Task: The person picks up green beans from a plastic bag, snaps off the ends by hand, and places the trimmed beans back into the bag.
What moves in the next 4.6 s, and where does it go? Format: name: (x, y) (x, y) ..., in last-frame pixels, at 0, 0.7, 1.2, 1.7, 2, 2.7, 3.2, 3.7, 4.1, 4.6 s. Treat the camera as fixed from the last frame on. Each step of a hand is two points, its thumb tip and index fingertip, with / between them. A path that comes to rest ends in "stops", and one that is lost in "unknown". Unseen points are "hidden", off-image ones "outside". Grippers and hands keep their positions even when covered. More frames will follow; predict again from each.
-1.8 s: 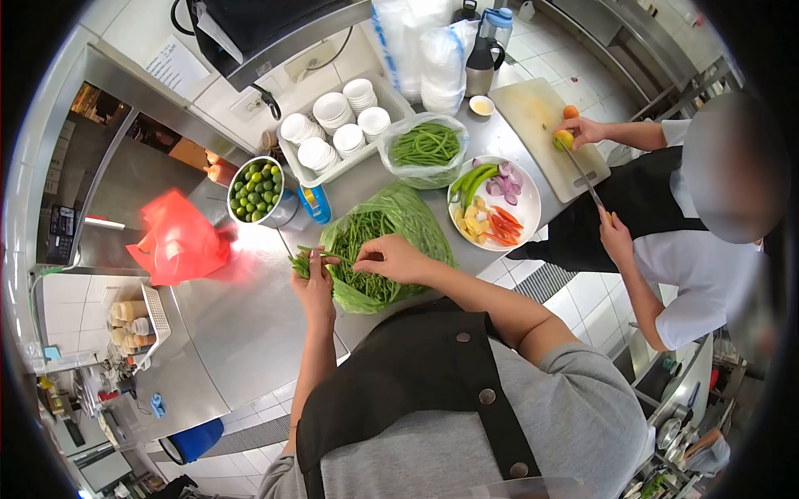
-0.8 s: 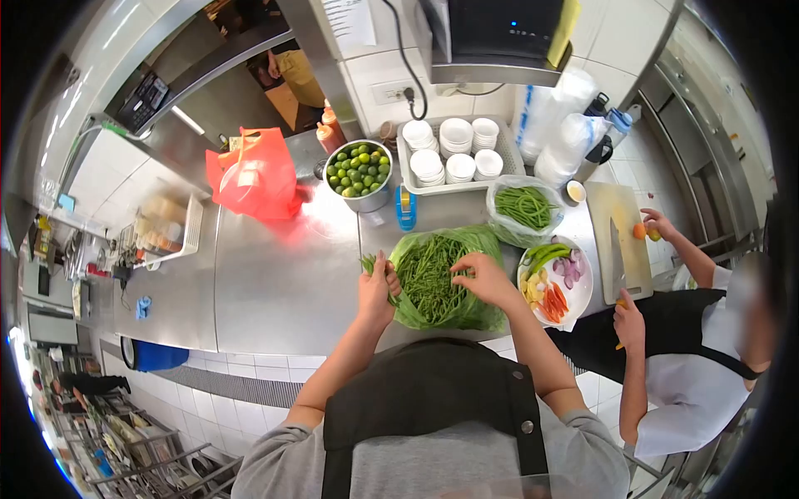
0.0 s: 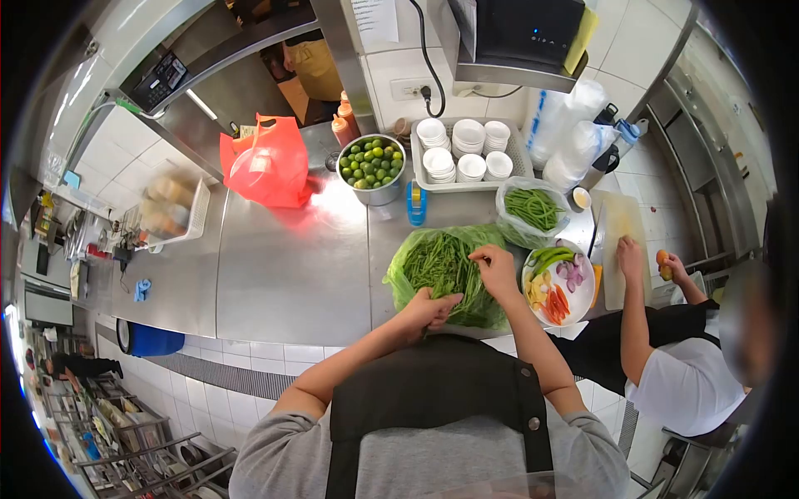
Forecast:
bunch of green beans: (424, 303) (436, 267) (435, 265) (443, 272) (442, 270) (401, 238) (361, 211) (373, 211) (371, 210) (370, 220)
left hand: (461, 294)/(440, 308) (457, 269)/(455, 258) (447, 271)/(447, 267) (454, 277)/(453, 273) (450, 279)/(448, 275) (416, 236)/(418, 236) (381, 189)/(386, 187) (396, 193)/(397, 193) (392, 192)/(392, 192) (386, 198)/(384, 199)
right hand: (479, 260)/(473, 256) (465, 260)/(459, 247) (458, 263)/(455, 255) (465, 269)/(465, 268) (464, 274)/(462, 268) (495, 255)/(492, 248) (462, 256)/(468, 255) (429, 240)/(432, 239) (454, 264)/(458, 272) (438, 247)/(437, 249)

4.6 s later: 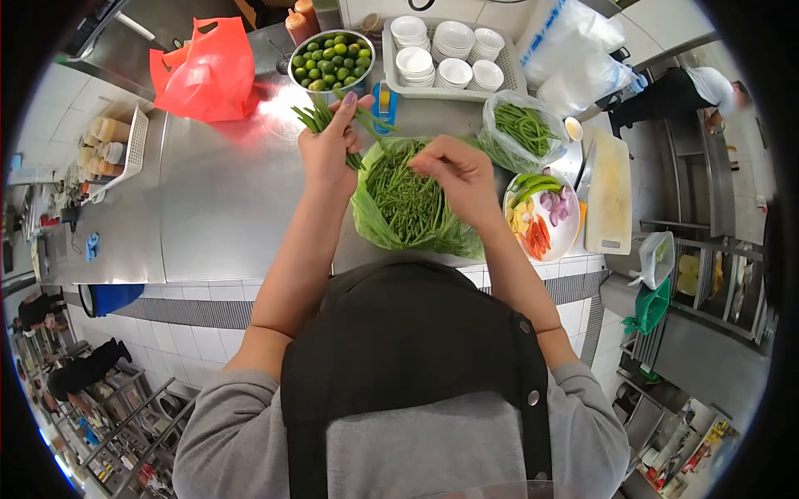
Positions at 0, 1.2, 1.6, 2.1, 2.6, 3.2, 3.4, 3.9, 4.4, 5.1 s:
bunch of green beans: (327, 127) (400, 209) (352, 183) (395, 170) (386, 186) (342, 133) (355, 137) (354, 140) (369, 160) (411, 157)
left hand: (349, 98)/(347, 100) (410, 177)/(420, 182) (373, 163)/(374, 180) (430, 177)/(426, 174) (417, 179)/(416, 183) (357, 103)/(365, 101) (365, 104)/(373, 99) (354, 107)/(363, 110) (401, 145)/(406, 149) (444, 167)/(436, 165)
right hand: (417, 163)/(416, 165) (453, 167)/(447, 164) (435, 181)/(430, 171) (426, 190)/(429, 172) (420, 167)/(429, 167) (427, 188)/(436, 182) (410, 178)/(408, 169) (432, 171)/(431, 172) (427, 167)/(428, 163) (436, 186)/(434, 179)

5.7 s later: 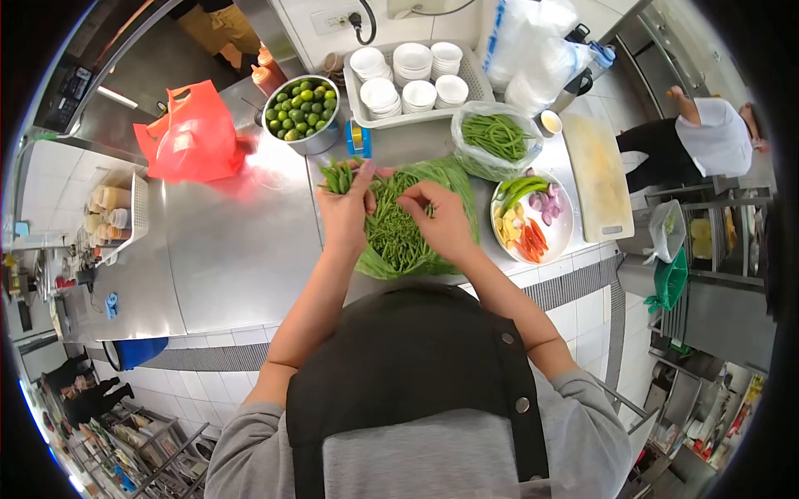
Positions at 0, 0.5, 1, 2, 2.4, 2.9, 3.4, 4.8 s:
bunch of green beans: (341, 181) (332, 204) (377, 182) (401, 205) (392, 211) (365, 204) (345, 191) (311, 204)
left hand: (370, 163)/(368, 165) (341, 178)/(345, 193) (388, 191)/(380, 193) (422, 206)/(419, 200) (414, 213)/(406, 212) (388, 196)/(390, 198) (361, 174)/(364, 178) (309, 177)/(313, 178)
right hand: (403, 204)/(404, 201) (434, 198)/(429, 187) (429, 202)/(428, 194) (428, 194)/(429, 196) (429, 204)/(433, 200) (403, 222)/(399, 215) (391, 207)/(391, 204) (625, 172)/(650, 184)

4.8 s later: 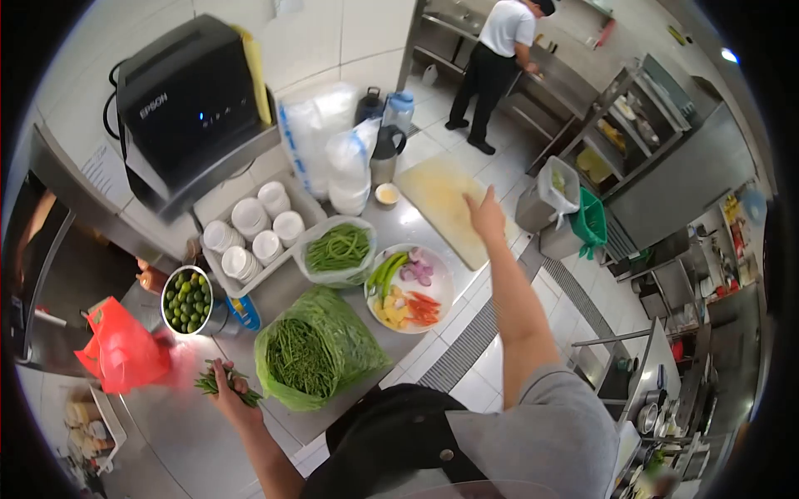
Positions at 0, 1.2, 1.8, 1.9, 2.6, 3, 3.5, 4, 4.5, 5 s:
bunch of green beans: (226, 384) (282, 386) (323, 330) (340, 242) (325, 242) (322, 243) (329, 266) hidden hidden hidden
left hand: (213, 365)/(217, 363) (311, 385)/(300, 391) (322, 351)/(310, 374) (315, 351)/(304, 375) (281, 405)/(285, 422) (304, 388)/(308, 406) (291, 417)/(300, 429) (307, 402)/(314, 408) (282, 350)/(278, 346) (285, 323)/(276, 323)
right hand: (464, 196)/(496, 185) (298, 354)/(289, 343) (310, 286)/(316, 308) (323, 228)/(330, 252) (322, 258)/(320, 226) (317, 261)/(315, 218) (296, 267)/(300, 243) (335, 399)/(320, 393) (353, 406)/(329, 385) (367, 423)/(358, 403)

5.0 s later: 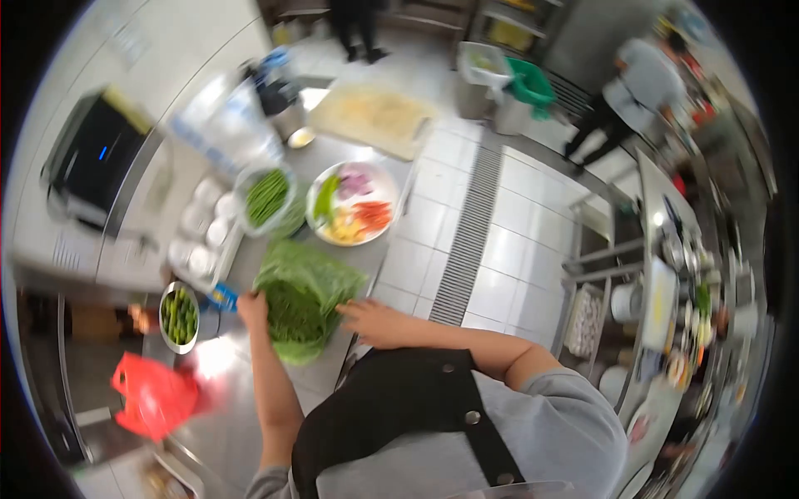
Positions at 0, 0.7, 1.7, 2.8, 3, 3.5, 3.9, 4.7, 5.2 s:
small bunch of green beans: hidden (242, 314) (236, 313) (270, 317) (276, 321) (271, 316) (250, 326) (219, 328) (226, 325)
left hand: (261, 290)/(256, 295) (246, 305)/(245, 298) (239, 311)/(235, 308) (270, 312)/(275, 308) (271, 312)/(277, 309) (273, 314)/(279, 312) (238, 323)/(242, 314) (211, 329)/(212, 322) (216, 326)/(217, 319)
right hand: (362, 344)/(344, 327) (325, 335)/(305, 315) (260, 319)/(275, 321) (259, 301)/(256, 299) (273, 287)/(272, 285) (260, 308)/(263, 303) (275, 307)/(281, 311) (282, 317)/(289, 306) (247, 321)/(250, 324)

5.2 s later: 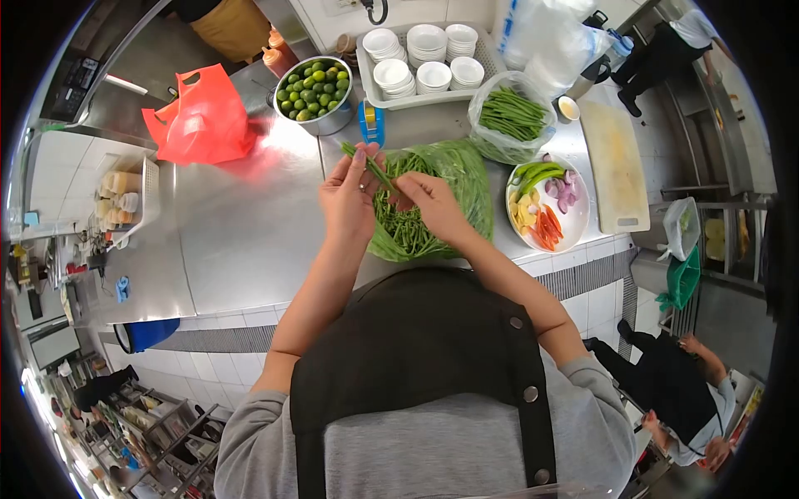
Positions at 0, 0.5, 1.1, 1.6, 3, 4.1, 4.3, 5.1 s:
small bunch of green beans: (368, 165) (375, 165) (344, 155) (380, 166) (422, 229) (401, 232) (375, 222) (373, 222)
left hand: (359, 154)/(364, 146) (365, 157)/(372, 150) (335, 148)/(340, 143) (363, 157)/(368, 153) (433, 240)/(439, 238) (422, 233)/(424, 229) (391, 216)/(397, 208) (388, 206)/(393, 214)
right hand: (394, 189)/(389, 191) (402, 187)/(402, 190) (403, 198)/(400, 194) (417, 187)/(416, 191) (406, 316)/(413, 310) (398, 385)/(401, 388) (433, 371)/(437, 371) (398, 363)/(400, 368)

